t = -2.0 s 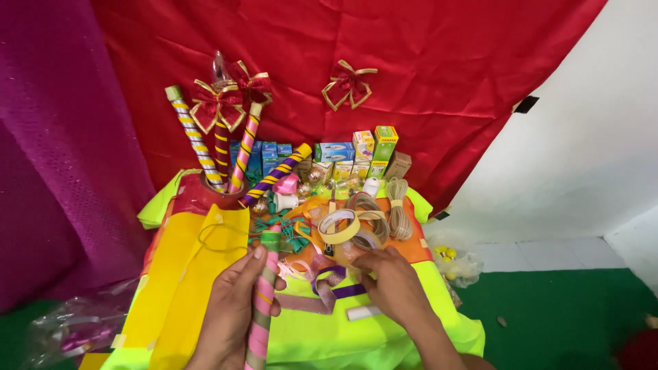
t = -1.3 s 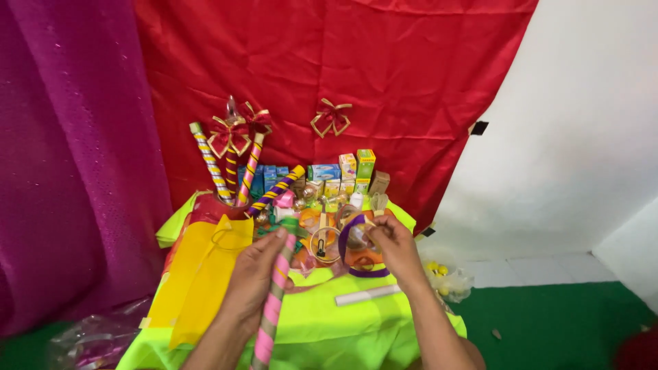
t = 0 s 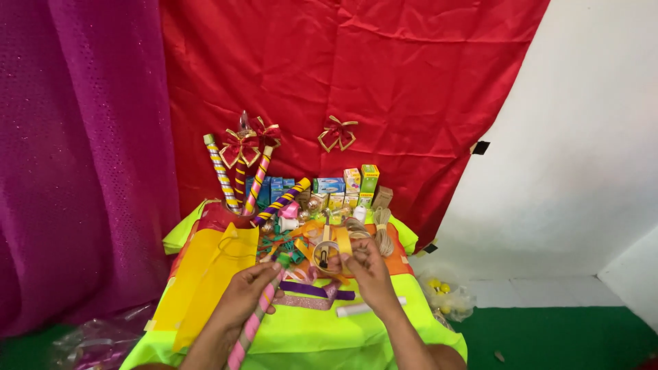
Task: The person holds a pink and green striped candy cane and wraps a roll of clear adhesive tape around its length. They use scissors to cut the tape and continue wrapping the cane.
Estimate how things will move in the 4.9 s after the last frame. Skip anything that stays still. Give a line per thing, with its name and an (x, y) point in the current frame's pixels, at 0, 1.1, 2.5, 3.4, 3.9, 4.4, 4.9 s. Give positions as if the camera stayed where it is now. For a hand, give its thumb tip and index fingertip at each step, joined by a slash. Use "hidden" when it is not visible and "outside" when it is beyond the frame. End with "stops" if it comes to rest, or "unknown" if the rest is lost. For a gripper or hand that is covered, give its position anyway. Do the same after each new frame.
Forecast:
pink and green striped candy cane: (258, 313) (256, 314) (282, 275) (300, 277) (302, 280) (296, 275) (300, 280)
roll of clear yellowish tape: (350, 248) (335, 252) (316, 235) (312, 245) (316, 247) (302, 237) (303, 243)
left hand: (280, 269)/(284, 264) (273, 261)/(278, 268) (297, 259)/(303, 255) (309, 275)/(321, 268) (309, 277)/(319, 275) (312, 277)/(312, 263) (311, 280)/(313, 268)
right hand: (344, 256)/(350, 252) (333, 249)/(333, 229) (311, 257)/(324, 244) (321, 237)/(317, 226) (334, 230)/(326, 228) (316, 235)/(314, 226) (318, 239)/(319, 227)

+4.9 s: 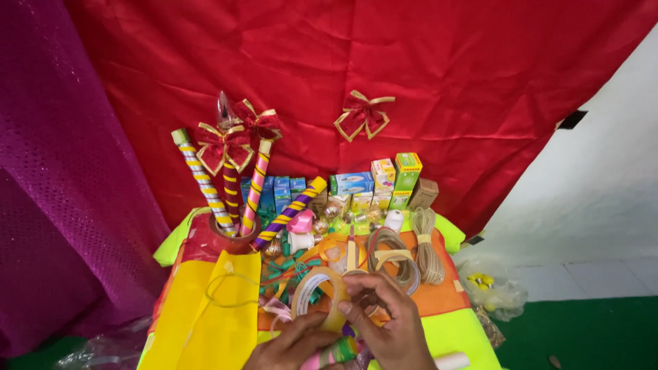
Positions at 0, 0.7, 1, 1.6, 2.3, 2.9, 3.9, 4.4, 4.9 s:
left hand: (335, 359)/(337, 338) (332, 362)/(341, 342) (329, 368)/(341, 349) outside/(342, 348) outside/(342, 348) outside/(337, 346) outside/(335, 342) stops
right hand: (343, 303)/(343, 280) (342, 305)/(340, 290) (345, 307)/(345, 297) (343, 310)/(344, 291) (344, 311)/(347, 304) (341, 311)/(343, 304) (340, 310)/(345, 301) stops

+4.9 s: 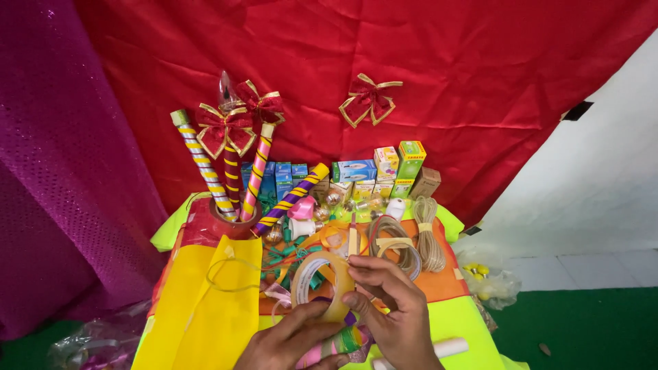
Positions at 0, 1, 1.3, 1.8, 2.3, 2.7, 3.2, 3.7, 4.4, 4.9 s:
left hand: (340, 356)/(341, 325) (337, 358)/(336, 328) (338, 358)/(338, 327) (337, 357)/(337, 324) (335, 352)/(334, 325) (330, 355)/(336, 327) (333, 350)/(334, 327) (328, 348)/(336, 330) (329, 344)/(335, 321) (328, 351)/(334, 323)
right hand: (346, 297)/(349, 282) (341, 299)/(348, 285) (342, 299)/(350, 283) (343, 296)/(350, 285) (341, 296)/(342, 268) (342, 297)/(341, 282) (350, 293)/(356, 272) (355, 295)/(356, 280) (360, 307)/(356, 295) (353, 295)/(350, 279)

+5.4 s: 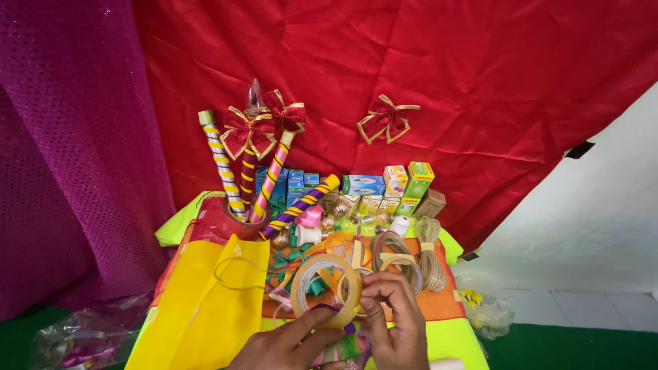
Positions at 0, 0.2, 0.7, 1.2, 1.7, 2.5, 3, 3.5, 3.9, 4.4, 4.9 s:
pink and green striped candy cane: (325, 356) (322, 350) (313, 340) (312, 332) (312, 332) (312, 346) (316, 358) (317, 356) (312, 346) (312, 350) (299, 340)
roll of clear yellowish tape: (326, 291) (321, 287) (310, 281) (300, 273) (300, 275) (319, 284) (332, 295) (341, 297) (340, 292) (340, 292) (335, 288)
left hand: (324, 351)/(338, 330) (337, 351)/(334, 322) (324, 343)/(328, 314) (321, 339)/(323, 302) (321, 340)/(322, 304) (339, 352)/(334, 319) (334, 360)/(343, 335) (338, 362)/(345, 331) (338, 355)/(338, 315) (338, 358)/(339, 317) (328, 350)/(327, 309)
right hand: (367, 296)/(363, 296) (365, 299)/(360, 301) (347, 312)/(337, 307) (328, 325)/(327, 294) (322, 332)/(329, 298) (385, 290)/(376, 281) (358, 307)/(362, 283) (358, 306)/(364, 278) (358, 307)/(367, 278) (353, 315)/(366, 284) (375, 291)/(372, 268)

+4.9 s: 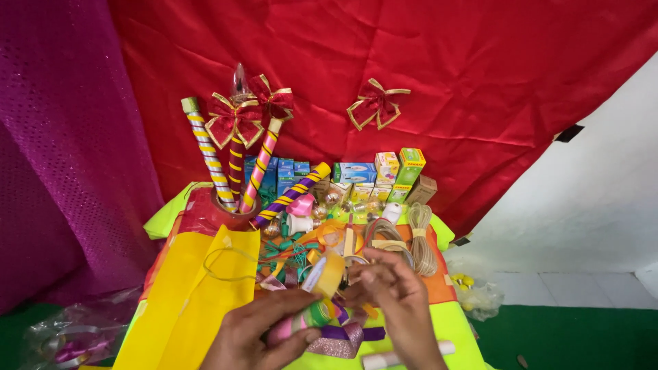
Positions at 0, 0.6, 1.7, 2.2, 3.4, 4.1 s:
pink and green striped candy cane: (288, 328) (282, 314) (284, 321) (286, 321) (260, 305) (262, 299)
roll of clear yellowish tape: (324, 275) (306, 261) (308, 267) (310, 269) (281, 249) (284, 245)
cream utility knife: (349, 247) (349, 247) (349, 247) (351, 251) (339, 276) (349, 275)
roll of cream masking tape: (354, 272) (353, 278) (384, 262) (402, 269) stops
left hand: (317, 337)/(316, 296) (310, 316)/(304, 282) (314, 322)/(311, 288) (318, 321)/(312, 289) (272, 275)/(274, 257) (280, 282)/(276, 256)
right hand: (365, 277)/(362, 254) (366, 276)/(358, 259) (374, 272)/(368, 255) (344, 271)/(356, 257) (363, 281)/(363, 274) (365, 281)/(364, 273)

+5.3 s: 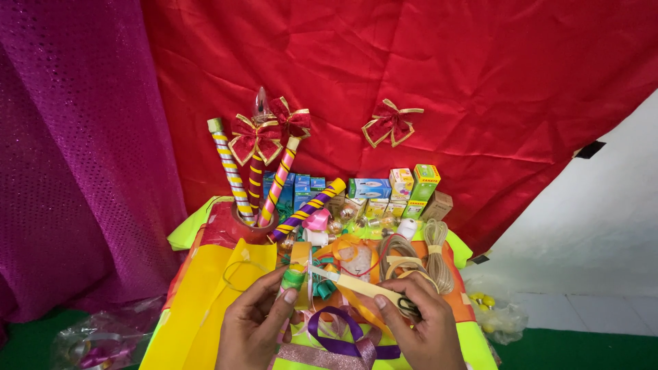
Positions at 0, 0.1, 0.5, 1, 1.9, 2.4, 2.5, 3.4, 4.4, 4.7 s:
pink and green striped candy cane: (282, 313) (282, 313) (282, 313) (291, 320) (292, 317) (291, 317) (290, 316) (251, 321) outside outside
roll of clear yellowish tape: (301, 264) (301, 264) (303, 264) (314, 267) (318, 268) (314, 269) (314, 269) (268, 259) (346, 327) (362, 358)
cream utility knife: (366, 289) (366, 291) (367, 291) (364, 290) (363, 291) (360, 290) (359, 289) (383, 276) (386, 366) hidden
left hand: (293, 295)/(290, 271) (292, 294)/(290, 270) (295, 297)/(294, 272) (317, 312)/(313, 280) (315, 309)/(313, 285) (309, 302)/(308, 280) (309, 301)/(309, 280) (245, 277)/(249, 265) (318, 318)/(330, 298) (341, 341)/(343, 308)
right hand: (380, 298)/(381, 291) (379, 298)/(380, 293) (379, 299)/(379, 292) (379, 299)/(380, 291) (372, 302)/(381, 290) (367, 302)/(378, 290) (368, 302)/(378, 289) (391, 283)/(390, 277) outside/(358, 308) outside/(375, 328)

